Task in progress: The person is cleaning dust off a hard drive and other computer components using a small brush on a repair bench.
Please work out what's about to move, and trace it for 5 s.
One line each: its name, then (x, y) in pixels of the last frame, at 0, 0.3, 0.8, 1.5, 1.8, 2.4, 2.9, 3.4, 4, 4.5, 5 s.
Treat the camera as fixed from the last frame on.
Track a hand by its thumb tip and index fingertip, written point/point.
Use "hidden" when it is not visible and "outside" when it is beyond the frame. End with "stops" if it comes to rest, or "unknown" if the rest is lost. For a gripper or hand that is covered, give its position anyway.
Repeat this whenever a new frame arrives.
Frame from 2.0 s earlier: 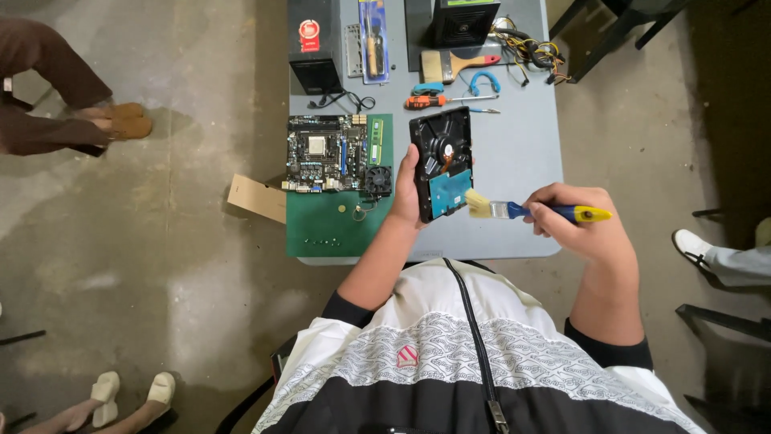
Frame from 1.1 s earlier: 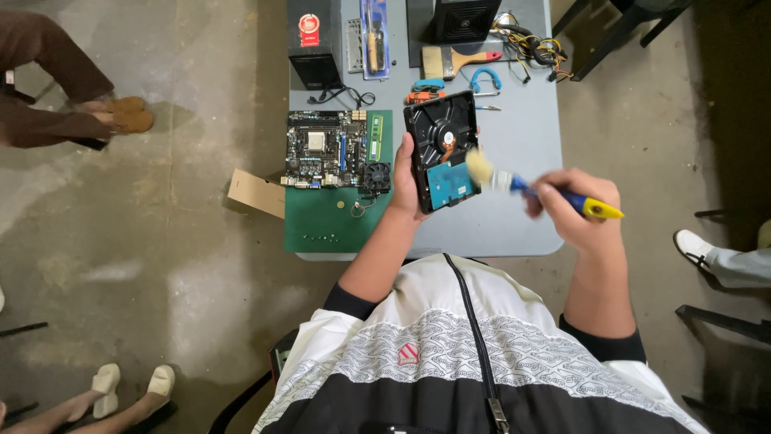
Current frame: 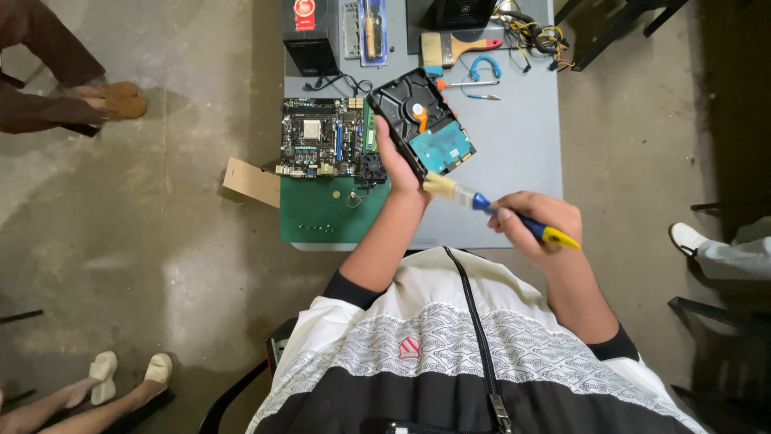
black hard drive with teal circuit board: (423, 125) (418, 125) (424, 129) (449, 148) (433, 144) (424, 139) (427, 141) (420, 140) (439, 153) stops
small brush with blue and yellow handle: (496, 210) (490, 213) (505, 197) (516, 168) (536, 177) (539, 175) (534, 174) (512, 207) (512, 171) (512, 163) (526, 169)
left hand: (373, 115)/(422, 100) (378, 113)/(410, 100) (393, 122)/(426, 103) (426, 139)/(454, 130) (404, 135)/(447, 118) (390, 131)/(442, 107) (395, 134)/(446, 111) (372, 120)/(437, 105) (401, 137)/(448, 128) (412, 140)/(453, 132) (405, 137)/(451, 129)
right hand: (498, 208)/(494, 208) (492, 209)/(483, 209) (511, 188)/(504, 193) (527, 167)/(517, 169) (543, 170)/(537, 176) (544, 170)/(538, 176) (542, 168)/(535, 175) (517, 203)/(510, 206) (520, 164)/(512, 167) (518, 159)/(508, 162) (535, 161)/(523, 165)

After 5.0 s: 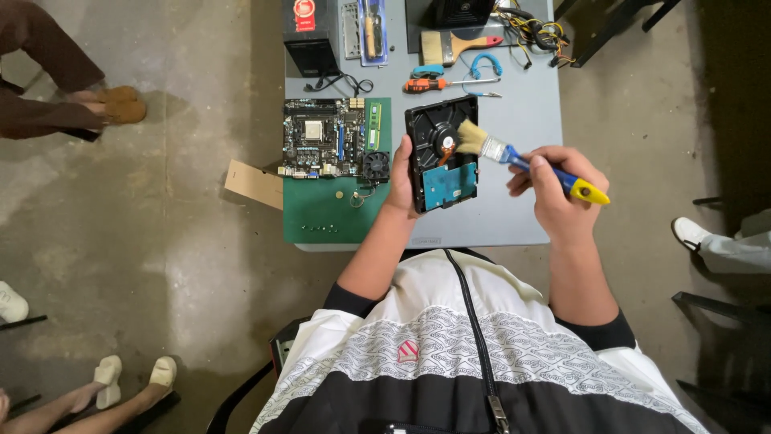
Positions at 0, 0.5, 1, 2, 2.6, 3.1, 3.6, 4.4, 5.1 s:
black hard drive with teal circuit board: (442, 153) (446, 150) (450, 152) (482, 137) (452, 140) (485, 161) (481, 196) (488, 171) (480, 158)
small brush with blue and yellow handle: (530, 166) (513, 156) (518, 171) (564, 182) (548, 189) (547, 193) (550, 175) (612, 162) (612, 148)
left hand: (408, 137)/(454, 128) (414, 134)/(454, 126) (419, 133)/(458, 128) (495, 187)/(460, 105) (426, 113)/(451, 116) (439, 131)/(469, 143) (436, 229)/(509, 158) (483, 206)/(476, 132) (474, 188)/(469, 123)
right hand: (539, 157)/(528, 162) (511, 155)/(507, 154) (519, 166)/(513, 166) (539, 173)/(532, 162) (510, 203)/(526, 143) (505, 177)/(516, 162) (511, 186)/(505, 171) (626, 150)/(624, 156) (626, 134)/(618, 136)

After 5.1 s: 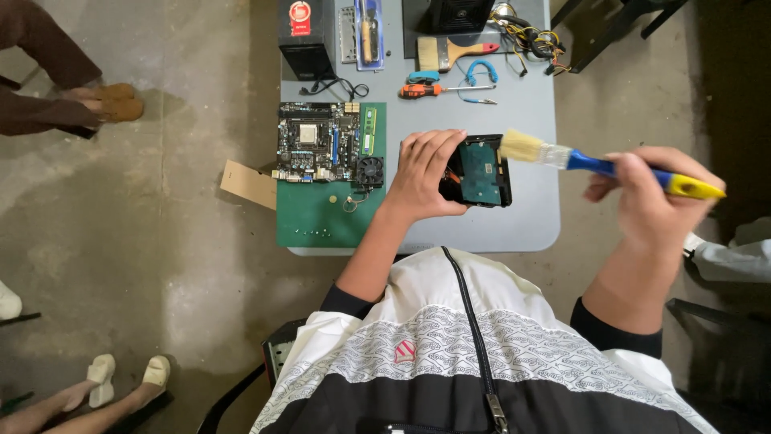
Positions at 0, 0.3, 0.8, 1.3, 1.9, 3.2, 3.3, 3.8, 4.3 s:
black hard drive with teal circuit board: (475, 171) (470, 166) (457, 155) (452, 150) (471, 166) (495, 194) (497, 196) (501, 200) (494, 193)
small brush with blue and yellow handle: (605, 168) (598, 163) (567, 185) (549, 193) (578, 205) (596, 226) (612, 205) (606, 188) (618, 187)
left hand: (468, 201)/(463, 137) (463, 194)/(457, 132) (457, 179)/(442, 123) (450, 180)/(433, 120) (465, 196)/(459, 135) (488, 223)/(483, 162) (489, 227)/(483, 165) (489, 223)/(495, 171) (470, 214)/(510, 177)
right hand: (618, 154)/(611, 156) (611, 149)/(605, 154) (571, 172)/(572, 188) (553, 186)/(550, 197) (581, 200)/(575, 211) (604, 219)/(606, 227) (627, 200)/(622, 204) (616, 182)/(606, 183) (627, 174)/(624, 188)

